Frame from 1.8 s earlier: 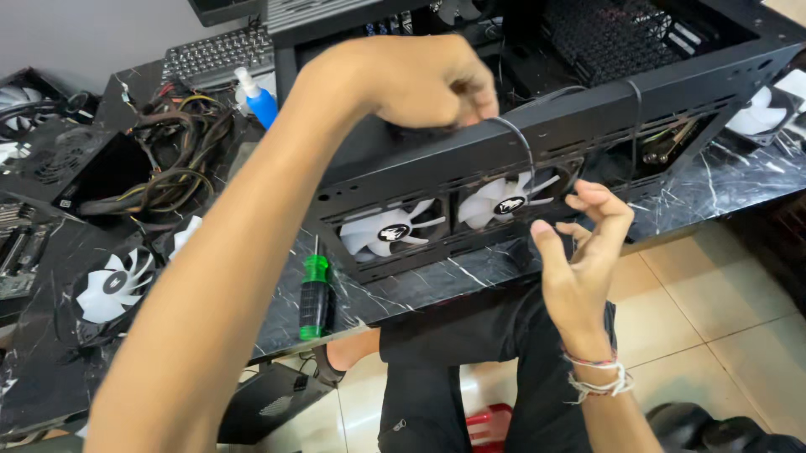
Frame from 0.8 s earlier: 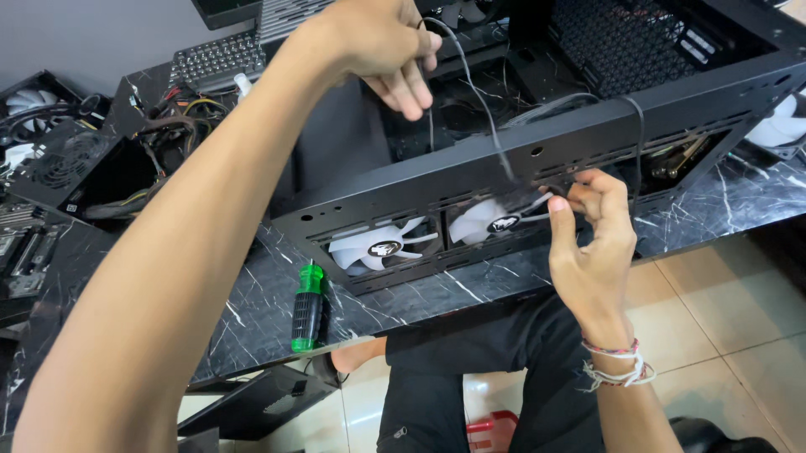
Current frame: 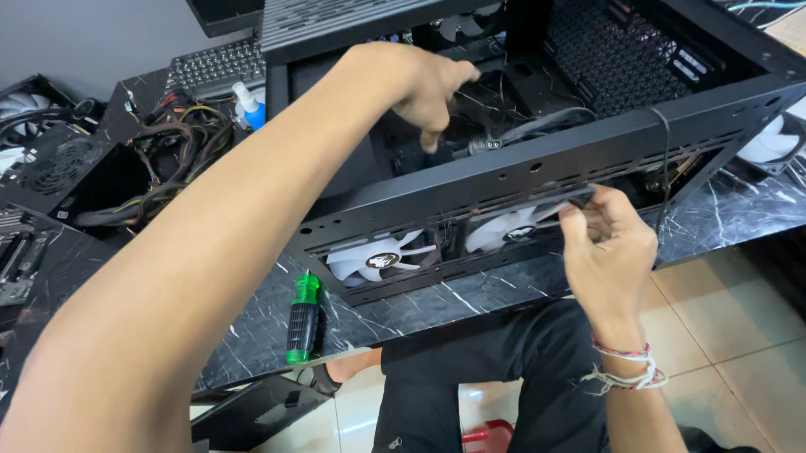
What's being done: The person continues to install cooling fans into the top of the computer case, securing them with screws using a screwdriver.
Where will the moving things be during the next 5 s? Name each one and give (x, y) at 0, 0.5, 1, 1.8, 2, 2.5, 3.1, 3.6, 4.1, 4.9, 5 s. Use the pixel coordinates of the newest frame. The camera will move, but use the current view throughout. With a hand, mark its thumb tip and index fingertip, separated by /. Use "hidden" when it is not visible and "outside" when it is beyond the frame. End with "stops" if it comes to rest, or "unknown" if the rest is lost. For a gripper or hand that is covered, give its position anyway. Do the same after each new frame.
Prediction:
case fan with white blades and cable: (519, 230) (517, 231) (519, 233) (516, 237) (503, 245) (497, 236) (499, 226) stops
left hand: (433, 158)/(476, 77) (448, 211)/(470, 179) (427, 225)/(450, 191) (481, 202)/(473, 188) (476, 199)/(467, 192) (467, 150)/(469, 177) (474, 174)/(486, 205) (489, 190)/(495, 201) (489, 186)/(489, 198) (494, 195)/(504, 204) (485, 188)/(495, 196)
right hand: (571, 213)/(575, 202) (574, 214)/(574, 200) (577, 211)/(576, 199) (575, 211)/(575, 199) (557, 219)/(560, 215) (547, 218)/(562, 213) (550, 205)/(561, 205) (554, 208)/(557, 198) (567, 206)/(569, 198) stops

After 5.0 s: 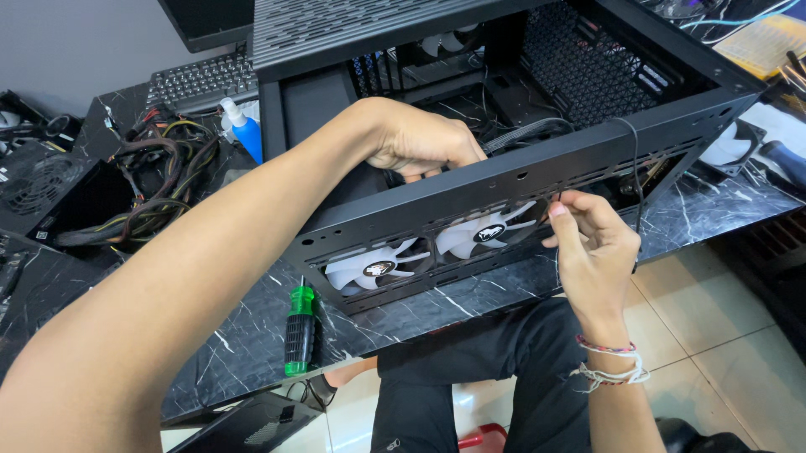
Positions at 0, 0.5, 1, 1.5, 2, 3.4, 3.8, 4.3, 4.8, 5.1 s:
green and black screwdriver: (300, 322) (300, 322) (300, 322) (300, 322) (300, 322) (293, 324) (314, 333) (349, 370) (418, 391) (464, 394)
left hand: (478, 198)/(486, 205) (473, 198)/(482, 205) (491, 201)/(492, 212) (472, 174)/(431, 196) (446, 354)/(427, 360) (329, 371)/(307, 379) (362, 390)/(328, 414) (384, 412)/(341, 414) (408, 430)/(418, 429) (452, 408)/(458, 430)
right hand: (557, 214)/(556, 205) (556, 216)/(556, 207) (558, 226)/(565, 247) (559, 257)/(540, 291) (525, 313)/(525, 307) (319, 371)/(312, 334) (334, 385)/(326, 359) (369, 416)/(366, 363) (420, 428)/(419, 377) (460, 419)/(458, 380)

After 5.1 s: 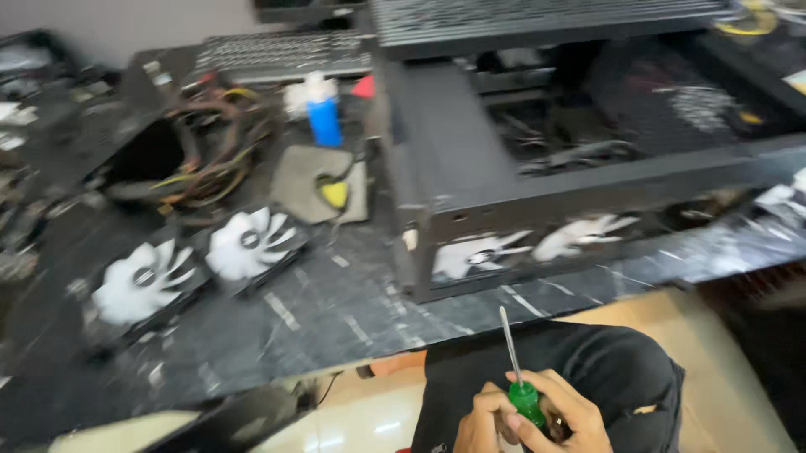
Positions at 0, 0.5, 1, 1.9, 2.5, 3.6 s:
green and black screwdriver: (523, 395) (628, 415) (774, 452) (749, 385) (547, 435) outside
left hand: (513, 407)/(512, 430) (616, 450)/(606, 412) outside (762, 421)/(733, 396) (579, 444)/(554, 444) unknown
right hand: (510, 421)/(510, 382) (604, 438)/(599, 399) outside/(731, 431) (763, 395)/(738, 381) (617, 371)/(589, 350) outside/(652, 448)

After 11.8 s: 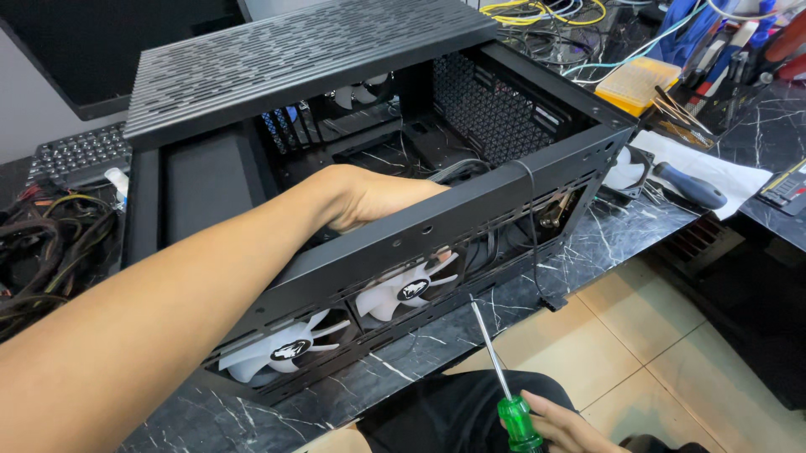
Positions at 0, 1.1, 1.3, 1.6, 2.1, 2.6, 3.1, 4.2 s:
green and black screwdriver: (510, 403) (506, 397) (507, 398) (508, 399) (510, 398) (517, 394) (538, 386) (532, 393)
left hand: (472, 213)/(451, 266) (465, 226)/(449, 270) (468, 225)/(447, 272) (469, 220)/(450, 270) (473, 224)/(450, 273) (469, 222)/(454, 269) (467, 225)/(450, 262) (464, 233)/(452, 261)
right hand: (589, 440)/(525, 405) (551, 436)/(522, 394) (558, 436)/(523, 395) (584, 450)/(528, 401) outside/(529, 401) outside/(534, 393) (527, 434)/(558, 401) (562, 397)/(525, 416)

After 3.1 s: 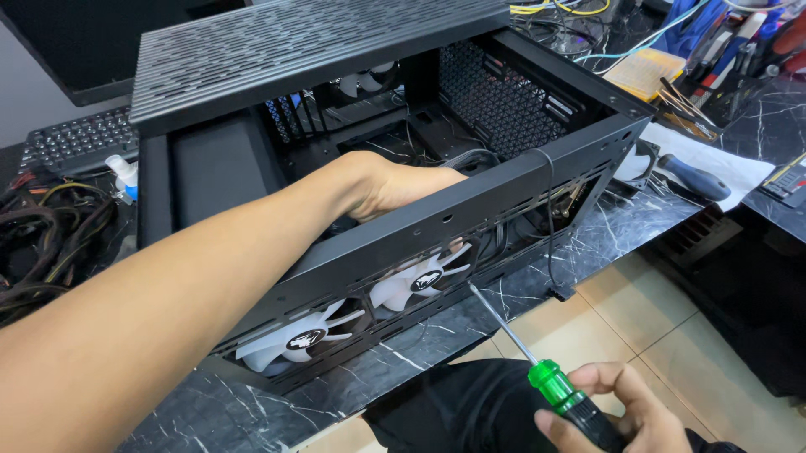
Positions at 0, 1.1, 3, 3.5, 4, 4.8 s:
green and black screwdriver: (545, 375) (539, 381) (535, 375) (542, 381) (549, 387) (531, 398)
left hand: (480, 215)/(463, 252) (477, 222)/(464, 251) (476, 218)/(456, 255) (472, 220)/(455, 263) (462, 198)/(442, 215) (509, 386)/(500, 379)
right hand: (535, 421)/(565, 389) (569, 385)/(532, 404) (582, 388)/(525, 403) unknown

